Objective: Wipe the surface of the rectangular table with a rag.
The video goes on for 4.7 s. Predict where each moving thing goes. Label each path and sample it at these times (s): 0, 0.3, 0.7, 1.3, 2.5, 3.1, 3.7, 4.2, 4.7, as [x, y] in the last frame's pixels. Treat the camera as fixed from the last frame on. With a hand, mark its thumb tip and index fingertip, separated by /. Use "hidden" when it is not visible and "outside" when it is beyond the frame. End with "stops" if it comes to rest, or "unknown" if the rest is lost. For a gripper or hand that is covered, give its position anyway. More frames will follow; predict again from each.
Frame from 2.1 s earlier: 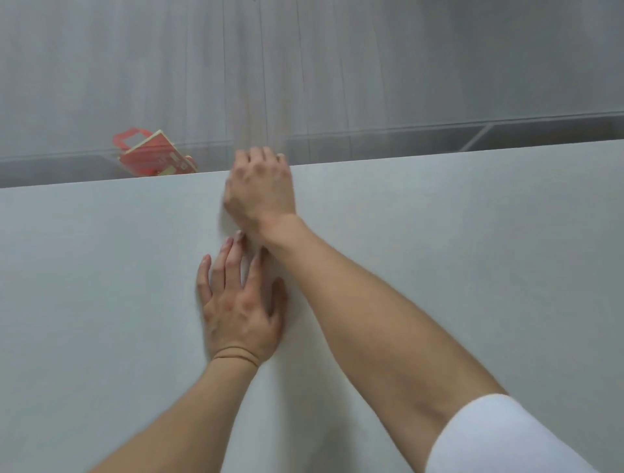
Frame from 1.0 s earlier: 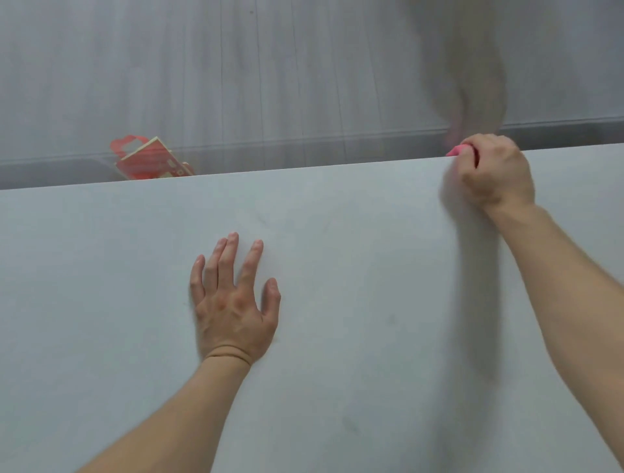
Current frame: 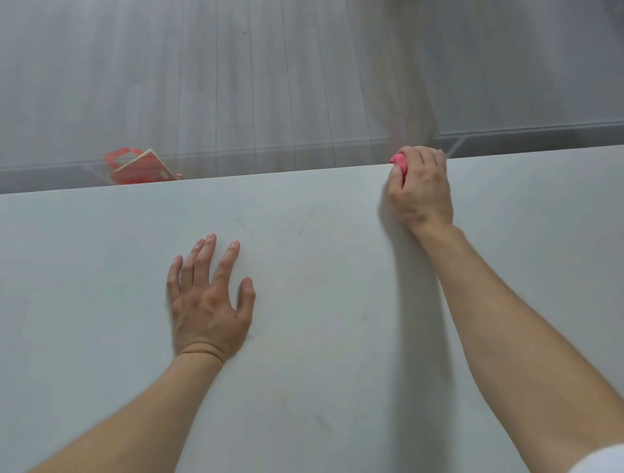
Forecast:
pink rag with black trim: [401, 163] [408, 160] [437, 332] outside outside [571, 164] [515, 156] [413, 162] [414, 166]
left hand: [243, 275]/[229, 241] [243, 274]/[230, 241] [331, 404]/[322, 369] outside [623, 343]/[580, 312] [510, 244]/[474, 225] stops
right hand: [400, 167]/[399, 167] [425, 188]/[407, 166] [458, 366]/[428, 334] outside outside [588, 192]/[565, 162] [521, 162]/[511, 155] [428, 174]/[413, 162] [422, 164]/[417, 160]

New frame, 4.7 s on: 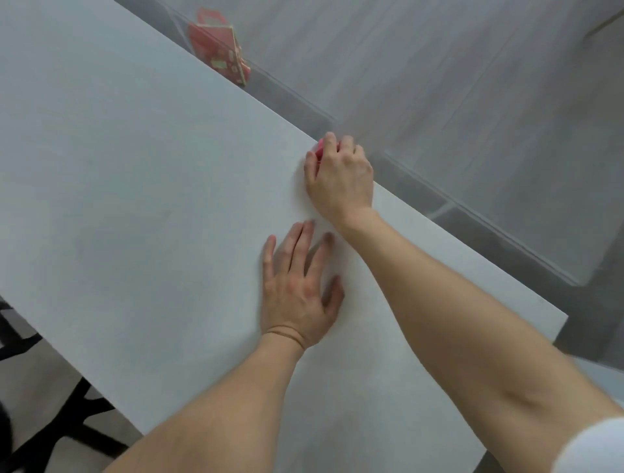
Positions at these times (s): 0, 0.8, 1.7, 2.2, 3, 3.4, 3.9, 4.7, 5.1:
pink rag with black trim: [321, 150] [352, 179] [388, 197] [408, 206] [479, 255] [518, 281] [523, 285] [470, 365] [507, 340]
left hand: [332, 270]/[320, 231] [327, 271]/[304, 231] [326, 270]/[294, 231] [324, 268]/[294, 229] [327, 267]/[326, 243] [414, 345]/[415, 318] [410, 342]/[410, 312] [410, 338]/[411, 311] [401, 345]/[410, 323]
right hand: [321, 151]/[335, 151] [357, 172]/[357, 176] [301, 151]/[305, 140] [406, 214]/[408, 219] [388, 202]/[396, 196] [528, 290]/[522, 291] [536, 292]/[530, 291] [448, 392]/[472, 356] [471, 354]/[507, 316]

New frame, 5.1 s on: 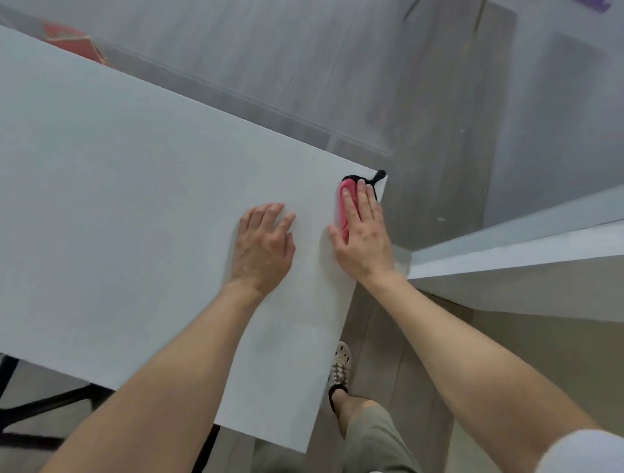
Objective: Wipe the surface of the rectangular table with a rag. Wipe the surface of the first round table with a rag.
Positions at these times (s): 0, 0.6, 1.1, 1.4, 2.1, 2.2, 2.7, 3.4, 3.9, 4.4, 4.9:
pink rag with black trim: [354, 202] [291, 318] outside outside hidden hidden hidden hidden outside outside hidden
left hand: [284, 233]/[287, 215] [213, 447]/[214, 431] outside outside unknown
right hand: [334, 222]/[350, 186] [327, 342]/[289, 323] outside outside outside unknown

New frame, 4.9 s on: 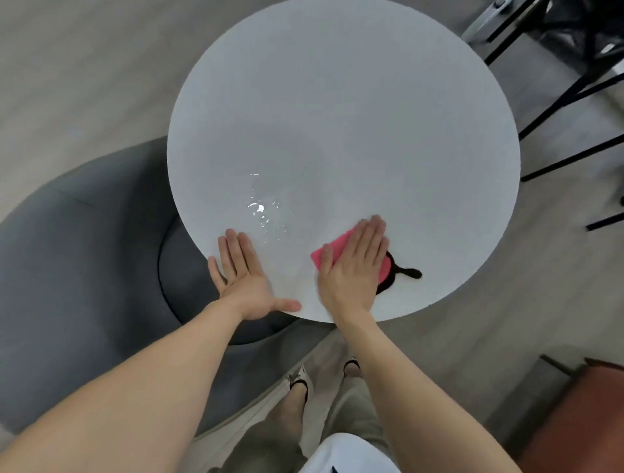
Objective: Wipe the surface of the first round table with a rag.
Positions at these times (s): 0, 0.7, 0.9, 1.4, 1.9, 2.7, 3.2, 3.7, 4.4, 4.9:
pink rag with black trim: [349, 261] [347, 263] [377, 200] [372, 189] [362, 196] [317, 144] [310, 181] [302, 208] [300, 205] [371, 286]
left hand: [308, 303]/[235, 237] [310, 304]/[240, 236] [309, 305]/[239, 237] [309, 305]/[241, 236] [307, 304]/[239, 236] [228, 249]/[185, 187] [228, 245]/[185, 185] [225, 245]/[180, 183] [216, 253]/[182, 185] [217, 253]/[183, 189]
right hand: [334, 244]/[373, 224] [322, 272]/[319, 227] [353, 191]/[399, 158] [348, 183]/[385, 148] [338, 207]/[347, 159] [294, 136]/[334, 106] [289, 170]/[331, 147] [279, 200]/[319, 172] [277, 195]/[324, 177] [348, 275]/[395, 256]

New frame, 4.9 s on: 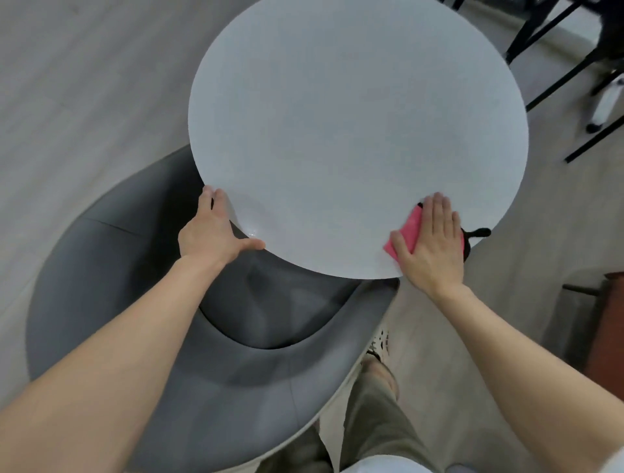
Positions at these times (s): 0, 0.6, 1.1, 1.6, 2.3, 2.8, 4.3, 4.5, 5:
pink rag with black trim: [422, 237] [412, 238] [433, 236] [429, 217] [448, 194] [471, 139] [387, 53] [433, 165] [407, 154]
left hand: [268, 243]/[219, 189] [306, 253]/[277, 238] [418, 264]/[350, 207] [411, 271]/[348, 209] [411, 272]/[347, 210] [477, 199]/[398, 183] [475, 200]/[399, 179] stops
right hand: [398, 232]/[437, 202] [386, 243]/[393, 196] [417, 248]/[407, 206] [408, 228]/[406, 185] [434, 209]/[413, 173] [458, 151]/[444, 115] [378, 63]/[364, 29] [446, 185]/[407, 177] [413, 174]/[375, 155]

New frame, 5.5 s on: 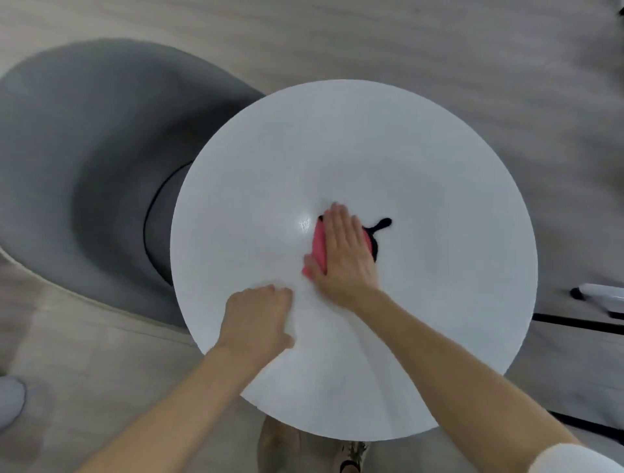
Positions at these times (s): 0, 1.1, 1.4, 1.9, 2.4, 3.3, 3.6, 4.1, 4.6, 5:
pink rag with black trim: [337, 248] [285, 201] [333, 127] [363, 118] [419, 117] [404, 118] [405, 122] [427, 142] [500, 233] [373, 138]
left hand: [298, 335]/[292, 289] [267, 228]/[247, 155] [263, 228]/[246, 154] [268, 224]/[246, 151] [364, 203]/[349, 131] [359, 207]/[348, 135] [358, 211]/[346, 139] [361, 210]/[348, 139] [360, 211]/[348, 140] [346, 193]/[326, 156]
right hand: [310, 252]/[334, 211] [271, 213]/[265, 170] [311, 121]/[340, 94] [342, 115]/[367, 89] [399, 112]/[424, 87] [388, 114]/[414, 97] [388, 113]/[411, 94] [414, 134]/[446, 118] [484, 221]/[528, 212] [354, 136]/[369, 107]

